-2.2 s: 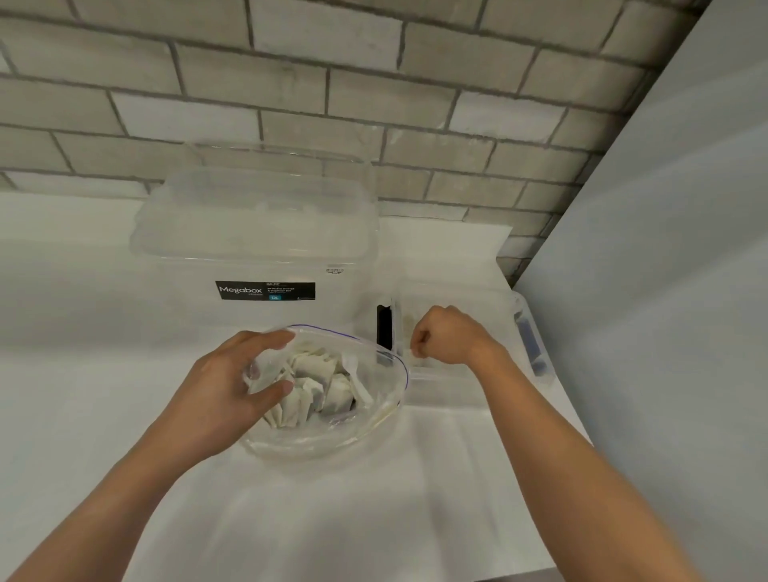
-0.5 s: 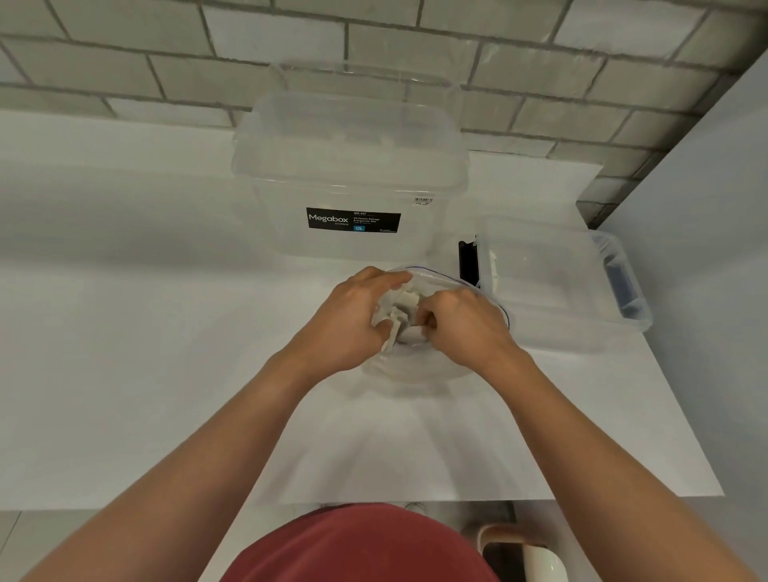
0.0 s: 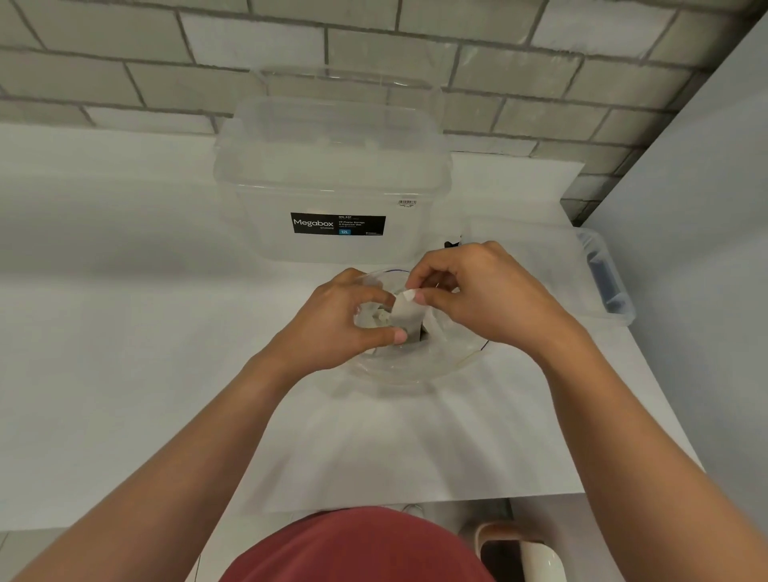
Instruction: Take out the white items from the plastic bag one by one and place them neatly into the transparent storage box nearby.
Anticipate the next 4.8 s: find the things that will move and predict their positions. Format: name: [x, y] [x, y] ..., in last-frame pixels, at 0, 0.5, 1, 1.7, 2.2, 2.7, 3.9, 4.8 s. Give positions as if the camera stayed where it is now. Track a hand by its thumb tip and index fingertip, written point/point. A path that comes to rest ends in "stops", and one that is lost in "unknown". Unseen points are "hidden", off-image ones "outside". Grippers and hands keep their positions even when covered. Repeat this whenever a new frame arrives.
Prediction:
clear zip plastic bag: [416, 332] [420, 324] [416, 318] [415, 317] [405, 327] [402, 325] [408, 336] [417, 322]
white tea bag: [408, 316] [494, 235] hidden hidden hidden hidden hidden hidden
white tea bag: hidden hidden hidden hidden hidden [389, 323] [402, 319] [533, 214]
left hand: [405, 336]/[399, 312] [394, 316]/[403, 281] [377, 308]/[387, 270] [357, 313]/[385, 275] [341, 322]/[381, 281] [352, 317]/[380, 275] [403, 340]/[399, 315] [404, 316]/[399, 278]
right hand: [415, 295]/[410, 290] [512, 223]/[517, 222] [482, 304]/[480, 296] [491, 241]/[492, 235] [403, 324]/[391, 330] [410, 319]/[401, 323] [419, 294]/[394, 299] [561, 202]/[549, 201]

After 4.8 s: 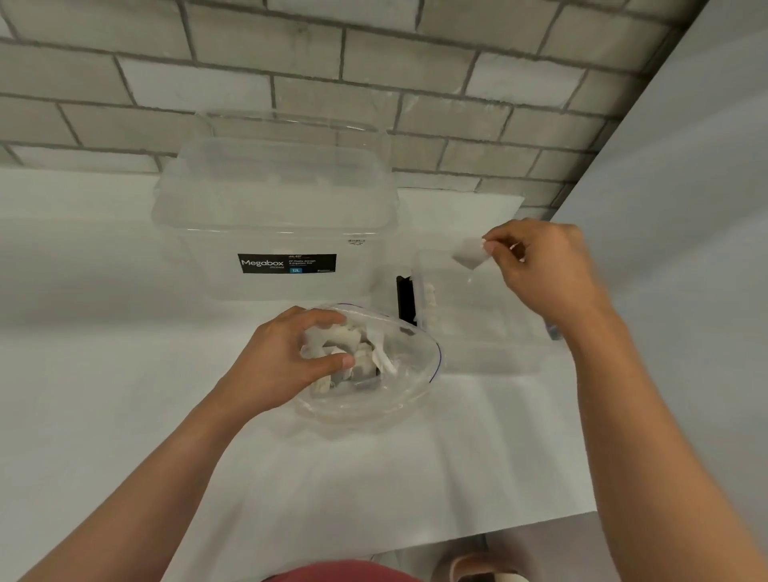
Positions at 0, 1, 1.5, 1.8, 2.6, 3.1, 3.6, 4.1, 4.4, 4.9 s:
clear zip plastic bag: [366, 364] [366, 359] [355, 371] [349, 370] [364, 358] [364, 359] [366, 358] [355, 359] [350, 361] [348, 354]
white tea bag: [470, 253] [434, 321] hidden hidden hidden hidden hidden hidden hidden hidden
white tea bag: hidden hidden hidden hidden [454, 271] [443, 300] [435, 322] hidden hidden hidden
left hand: [353, 358]/[346, 320] [313, 353]/[342, 318] [289, 364]/[328, 323] [293, 363]/[329, 320] [305, 345]/[335, 301] [308, 347]/[333, 302] [301, 350]/[335, 310] [294, 356]/[326, 310] [291, 354]/[326, 309] [296, 346]/[322, 299]
right hand: [496, 241]/[485, 240] [448, 301]/[442, 299] [359, 353]/[352, 361] [356, 355]/[346, 360] [482, 262]/[473, 261] [442, 325]/[429, 332] [443, 302]/[435, 297] [350, 357]/[344, 364] [347, 353]/[340, 356] [346, 338]/[331, 337]

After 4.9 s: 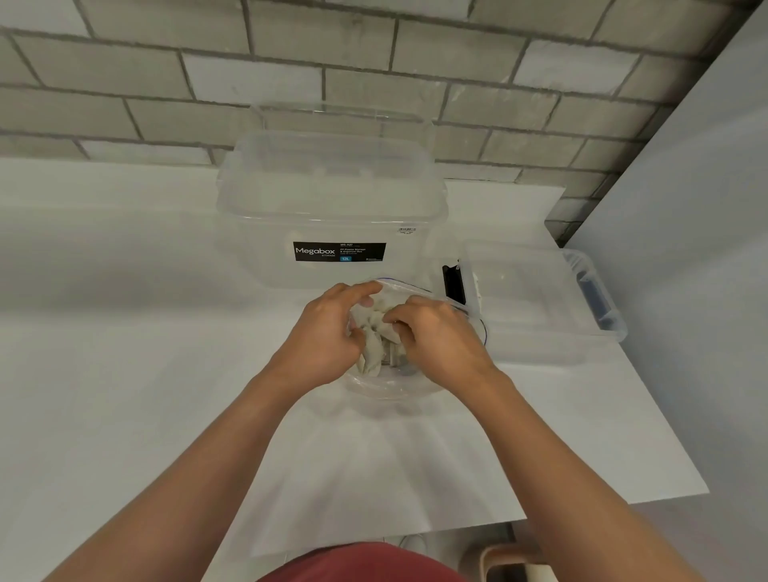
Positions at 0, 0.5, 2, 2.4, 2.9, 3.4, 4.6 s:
clear zip plastic bag: [406, 338] [428, 351] [428, 340] [425, 336] [425, 332] [424, 332] [414, 337]
white tea bag: [389, 329] [419, 314] [485, 318] [498, 293] [490, 296] stops
left hand: [355, 330]/[381, 285] [425, 329]/[421, 319] [412, 316]/[403, 278] [409, 312]/[400, 276] [408, 307]/[400, 271] [406, 306]/[399, 270] [388, 327]/[398, 299]
right hand: [402, 324]/[385, 322] [431, 302]/[425, 290] [494, 317]/[490, 317] [506, 285]/[504, 285] [497, 280]/[499, 277] [496, 278]/[507, 276] [411, 328]/[393, 329]

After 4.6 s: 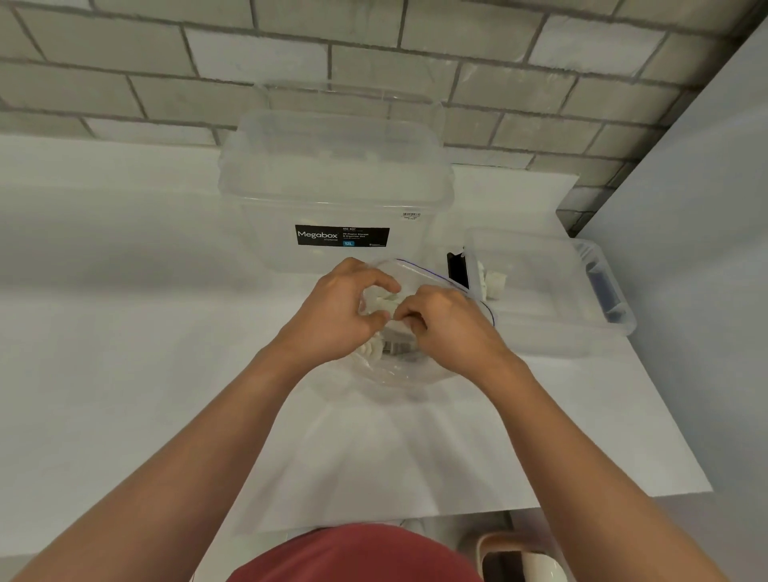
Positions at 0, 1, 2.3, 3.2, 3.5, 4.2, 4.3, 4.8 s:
clear zip plastic bag: [414, 324] [415, 340] [414, 328] [403, 330] [420, 329] [409, 337] [408, 337] [426, 330]
white tea bag: [395, 324] [412, 312] [497, 288] [504, 283] stops
white tea bag: hidden hidden hidden hidden hidden [426, 291] [424, 294] [486, 262]
left hand: [387, 313]/[399, 285] [408, 325]/[393, 325] [406, 304]/[389, 257] [372, 312]/[392, 269] [383, 312]/[403, 270] [420, 321]/[417, 296] [417, 314]/[413, 307] [416, 312]/[407, 267]
right hand: [412, 314]/[394, 315] [425, 312]/[426, 299] [507, 277]/[504, 276] [411, 324]/[401, 333] [411, 316]/[397, 306] [429, 306]/[431, 304] [425, 308]/[428, 299] [505, 253]/[503, 250]

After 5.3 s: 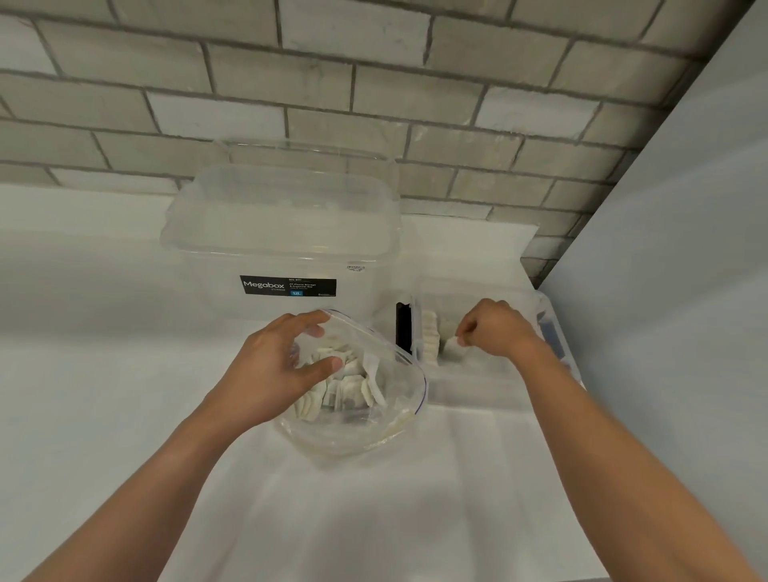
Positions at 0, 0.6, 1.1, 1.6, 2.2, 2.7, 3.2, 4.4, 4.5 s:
clear zip plastic bag: [352, 384] [348, 384] [340, 390] [338, 384] [329, 396] [348, 388] [342, 384] [343, 389] [344, 391]
white tea bag: hidden hidden hidden [319, 374] [325, 365] [452, 295] [456, 351] [448, 350] [448, 350]
left hand: [339, 357]/[330, 314] [303, 363]/[326, 319] [293, 372]/[323, 335] [293, 365]/[318, 324] [326, 388]/[316, 385] [338, 362]/[329, 313] [329, 358]/[317, 313] [300, 374]/[321, 329] [302, 376]/[322, 329]
right hand: [460, 344]/[459, 343] [461, 313]/[459, 307] [341, 389]/[337, 402] [342, 370]/[331, 374] [342, 358]/[341, 339] [479, 285]/[476, 284] [462, 345]/[464, 348] [314, 407]/[333, 410] [324, 398]/[327, 401]

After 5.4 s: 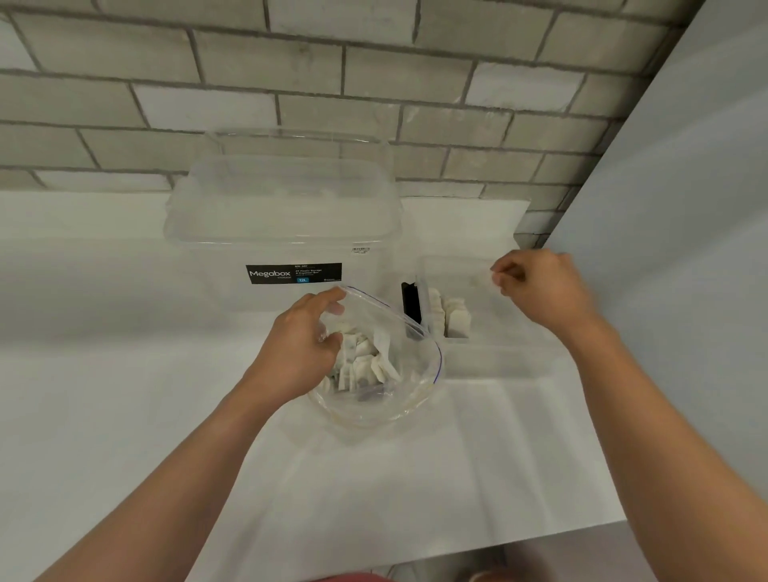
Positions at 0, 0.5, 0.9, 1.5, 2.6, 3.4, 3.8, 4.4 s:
clear zip plastic bag: [372, 358] [372, 357] [368, 359] [353, 374] [346, 378] [369, 362] stops
white tea bag: [494, 283] [461, 328] [460, 325] [460, 325] hidden hidden hidden hidden
white tea bag: hidden hidden hidden [324, 376] [348, 341] [469, 333] [463, 330] hidden
left hand: [336, 330]/[344, 287] [332, 331]/[341, 288] [329, 333]/[337, 290] [302, 374]/[318, 314] [336, 379]/[336, 330] [345, 340]/[335, 293] [348, 340]/[338, 294] [317, 351]/[336, 301]
right hand: [501, 275]/[494, 276] [465, 323]/[462, 322] [462, 287]/[459, 281] [332, 389]/[341, 395] [368, 327]/[358, 326] [482, 326]/[475, 334] [473, 326]/[468, 332] [406, 318]/[404, 315]

